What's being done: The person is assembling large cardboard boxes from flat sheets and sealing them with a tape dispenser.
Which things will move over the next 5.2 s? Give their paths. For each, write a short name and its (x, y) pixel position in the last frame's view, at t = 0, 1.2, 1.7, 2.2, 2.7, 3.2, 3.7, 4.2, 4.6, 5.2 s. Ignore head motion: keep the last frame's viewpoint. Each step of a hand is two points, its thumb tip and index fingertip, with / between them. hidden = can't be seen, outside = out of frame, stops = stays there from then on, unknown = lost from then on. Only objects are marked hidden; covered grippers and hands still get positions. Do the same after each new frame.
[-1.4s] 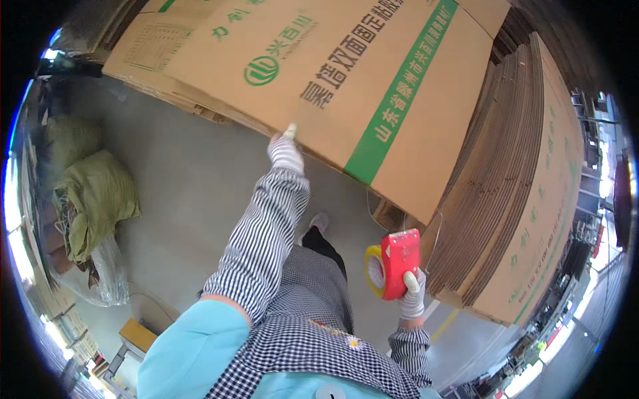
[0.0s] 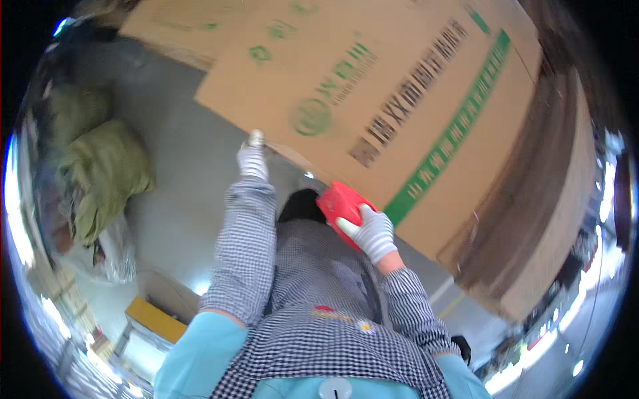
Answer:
red tape dispenser with yellow roll: (344, 207) (432, 212) (429, 209) (442, 227) (425, 291) (423, 313) (426, 294) (426, 300) (419, 308) (417, 324)
flat cardboard box sheet with green stripe: (404, 80) (403, 61) (405, 52) (455, 78) (437, 56) (448, 55) (421, 49) (426, 55) (417, 53) (439, 70)
left hand: (256, 130)/(253, 130) (261, 109)/(240, 108) (391, 218)/(385, 214) (237, 95)/(249, 86) (298, 153)/(310, 152) (314, 150)/(324, 153) (296, 151)/(307, 149) (295, 157)/(300, 155) (288, 146)/(299, 142) (323, 133)/(325, 123)
right hand: (342, 225)/(363, 218) (419, 223)/(435, 220) (422, 223)/(439, 216) (434, 229)/(441, 225) (435, 300)/(429, 285) (432, 318)/(431, 309) (439, 302)/(435, 291) (441, 304)/(436, 289) (432, 314)/(428, 300) (429, 334)/(428, 318)

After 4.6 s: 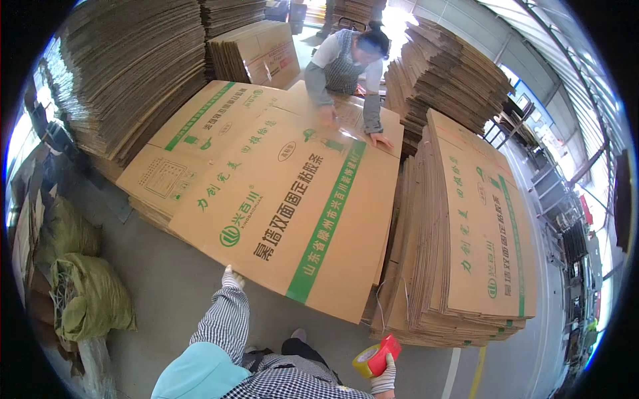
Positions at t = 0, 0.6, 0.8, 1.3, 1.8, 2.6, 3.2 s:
red tape dispenser with yellow roll: (376, 357) (384, 371) (403, 369) outside outside (334, 395) (365, 352)
flat cardboard box sheet with green stripe: (295, 185) (291, 184) (299, 190) (269, 252) (256, 255) (261, 247) (294, 207)
left hand: (232, 264)/(241, 264) (242, 239)/(245, 237) (246, 227)/(247, 226) (210, 356)/(219, 351) (206, 361)/(210, 355) (200, 359)/(202, 353) (204, 298)/(215, 296)
right hand: (391, 354)/(384, 349) (400, 373)/(394, 364) (410, 375)/(408, 363) outside outside outside/(338, 398) (353, 362)/(367, 356)

